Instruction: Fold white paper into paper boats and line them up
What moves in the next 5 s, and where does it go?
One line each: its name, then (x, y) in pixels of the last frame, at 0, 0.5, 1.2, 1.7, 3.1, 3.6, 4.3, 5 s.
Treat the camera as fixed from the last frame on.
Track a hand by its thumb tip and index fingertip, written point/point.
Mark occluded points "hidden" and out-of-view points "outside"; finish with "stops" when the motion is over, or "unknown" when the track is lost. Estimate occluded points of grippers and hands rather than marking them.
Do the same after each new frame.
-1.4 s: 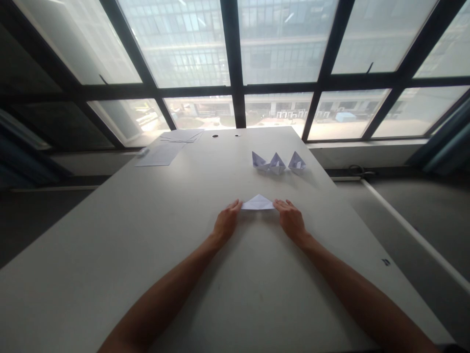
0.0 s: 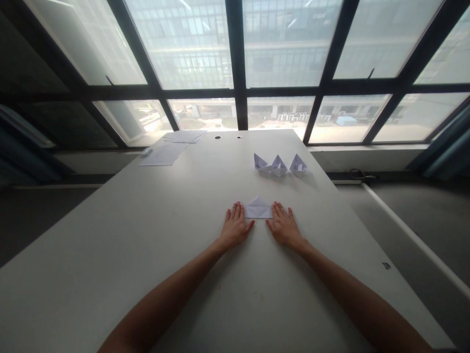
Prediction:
white folded paper boat: (258, 209) (259, 208) (261, 211) (264, 215) (272, 201) (275, 201) (272, 201) (271, 203)
left hand: (252, 221)/(244, 206) (253, 219)/(252, 208) (255, 222)/(255, 210) (255, 215)/(253, 212) (252, 210)/(249, 211) (256, 212)/(258, 212) (256, 211)/(256, 217) (256, 210)/(257, 212)
right hand: (268, 220)/(271, 206) (270, 216)/(272, 205) (270, 218)/(268, 204) (279, 206)/(277, 205) (272, 208)/(273, 209) stops

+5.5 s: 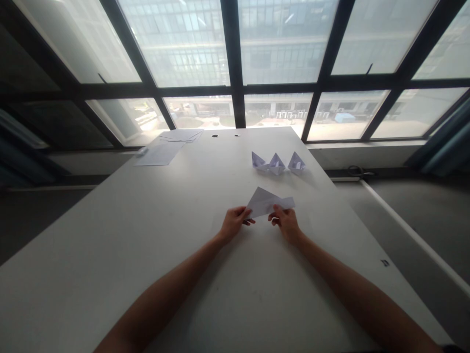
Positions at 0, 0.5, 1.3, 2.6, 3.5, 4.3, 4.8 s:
white folded paper boat: (265, 202) (261, 201) (257, 199) (259, 200) (261, 214) stops
left hand: (254, 209)/(256, 212) (249, 207)/(250, 211) (245, 204)/(246, 210) (247, 206)/(249, 210) (250, 218)/(253, 205) (256, 226)/(261, 212) (252, 225)/(263, 218)
right hand: (276, 204)/(272, 206) (284, 201)/(278, 200) (285, 202)/(280, 200) (282, 201)/(280, 200) (281, 207)/(279, 206) (268, 218)/(271, 204) (272, 213)/(273, 204)

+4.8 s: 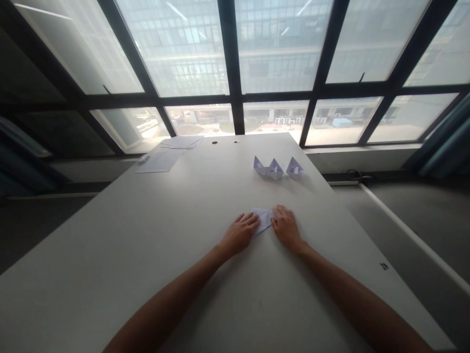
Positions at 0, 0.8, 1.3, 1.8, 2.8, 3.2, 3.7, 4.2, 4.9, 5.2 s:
white folded paper boat: (262, 219) (258, 214) (259, 214) (254, 217) (259, 226) (258, 227) (257, 228) (257, 228) (258, 226) (257, 223)
left hand: (252, 230)/(263, 222) (251, 222)/(252, 210) (252, 219)/(253, 209) (245, 211)/(252, 205) (254, 224)/(259, 211) (259, 231)/(261, 214) (260, 235)/(258, 213) (259, 248)/(255, 215) (254, 236)/(254, 215) (252, 228)/(252, 214)
right hand: (272, 218)/(272, 208) (265, 220)/(263, 211) (269, 216)/(272, 202) (268, 222)/(257, 209) (267, 222)/(261, 212) (260, 229)/(254, 214) (262, 229)/(256, 215) (264, 227)/(261, 213) (275, 228)/(260, 218) (270, 225)/(262, 221)

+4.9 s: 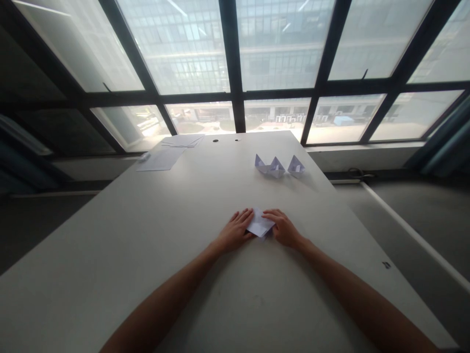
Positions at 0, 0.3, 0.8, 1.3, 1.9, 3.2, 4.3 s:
white folded paper boat: (259, 225) (259, 222) (260, 223) (260, 222) (266, 230) (259, 215) (260, 218)
left hand: (256, 234)/(256, 213) (254, 227)/(253, 212) (247, 217)/(249, 210) (261, 234)/(257, 211) (262, 237)/(266, 219) (253, 217)/(252, 205) (260, 231)/(259, 213)
right hand: (277, 226)/(262, 216) (271, 223)/(263, 220) (274, 215)/(269, 210) (264, 226)/(263, 210) (266, 220)/(264, 214) (268, 215)/(268, 207) (262, 228)/(259, 212)

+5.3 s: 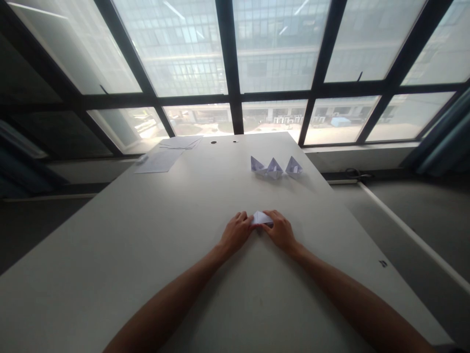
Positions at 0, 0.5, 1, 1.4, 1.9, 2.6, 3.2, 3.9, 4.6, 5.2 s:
white folded paper boat: (261, 219) (256, 221) (256, 215) (257, 231) (256, 230) (252, 209) (250, 216) (249, 212) (248, 213) (256, 224)
left hand: (256, 224)/(254, 221) (248, 218)/(255, 213) (256, 220)/(250, 206) (259, 222)/(257, 230) (255, 217)/(250, 230) (240, 207)/(241, 204) (259, 225)/(260, 220) (255, 219)/(259, 219) (248, 215)/(251, 212) (254, 226)/(257, 222)
right hand: (263, 222)/(262, 212) (262, 223)/(254, 214) (263, 220)/(265, 204) (260, 221)/(261, 227) (262, 219)/(264, 227) (271, 211)/(274, 214) (256, 229)/(264, 237) (255, 228)/(258, 233) (254, 230)/(257, 234) (267, 222)/(271, 224)

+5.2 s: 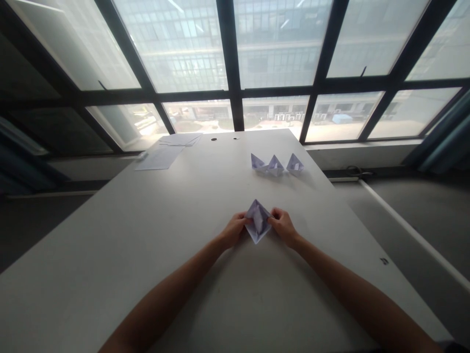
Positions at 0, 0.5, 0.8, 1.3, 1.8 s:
white folded paper boat: (257, 222) (258, 219) (245, 206) (240, 167) (242, 164)
left hand: (254, 223)/(257, 219) (254, 222)/(257, 218) (244, 208)/(244, 208) (237, 171)/(233, 172) unknown
right hand: (267, 220)/(272, 221) (266, 216)/(266, 211) (271, 210)/(271, 208) (268, 212)/(266, 211) (269, 212)/(266, 211)

